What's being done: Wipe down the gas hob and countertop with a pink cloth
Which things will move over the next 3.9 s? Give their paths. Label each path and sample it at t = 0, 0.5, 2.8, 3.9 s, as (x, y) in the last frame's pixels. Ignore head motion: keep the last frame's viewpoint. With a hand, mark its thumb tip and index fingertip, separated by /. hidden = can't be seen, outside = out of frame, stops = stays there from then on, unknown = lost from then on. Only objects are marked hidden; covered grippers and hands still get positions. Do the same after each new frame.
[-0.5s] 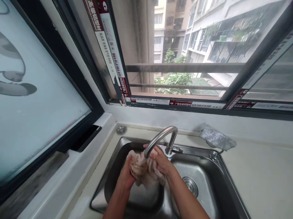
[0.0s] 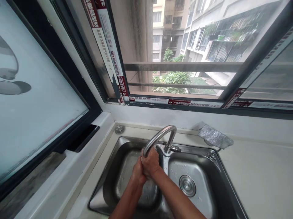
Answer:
pink cloth: (143, 159) (143, 166) (149, 169) (149, 165)
right hand: (139, 156)/(138, 156) (146, 154)/(145, 152) (147, 154)/(147, 158) (154, 150)/(152, 151)

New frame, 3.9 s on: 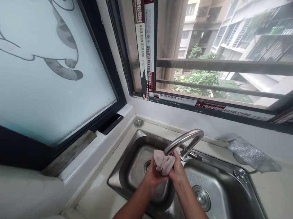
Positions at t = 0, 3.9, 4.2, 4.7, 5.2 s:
pink cloth: (164, 162) (159, 159) (158, 157) (159, 160) (160, 170)
left hand: (156, 158)/(162, 162) (161, 154)/(160, 150) (164, 163)/(162, 155) (163, 166)/(160, 149) (162, 162)/(160, 155)
right hand: (172, 150)/(169, 150) (168, 149)/(167, 152) (167, 158)/(167, 154) (162, 150)/(160, 153) (154, 136)/(155, 140)

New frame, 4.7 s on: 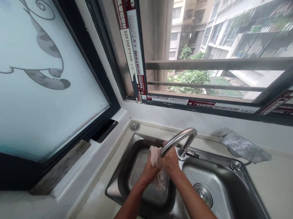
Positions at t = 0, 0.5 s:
pink cloth: (157, 163) (158, 173)
left hand: (162, 168)/(157, 151) (161, 165)/(158, 158)
right hand: (159, 152)/(158, 155) (150, 139)/(152, 143)

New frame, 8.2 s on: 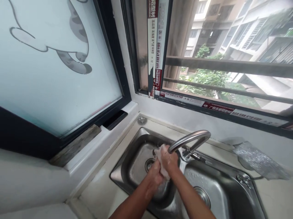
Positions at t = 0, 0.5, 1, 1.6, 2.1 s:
pink cloth: (163, 162) (164, 156) (163, 162) (159, 158) (172, 172)
right hand: (158, 152)/(158, 157) (165, 146)/(161, 151) (167, 159)/(166, 158) (168, 154)/(165, 152) (178, 161)/(181, 166)

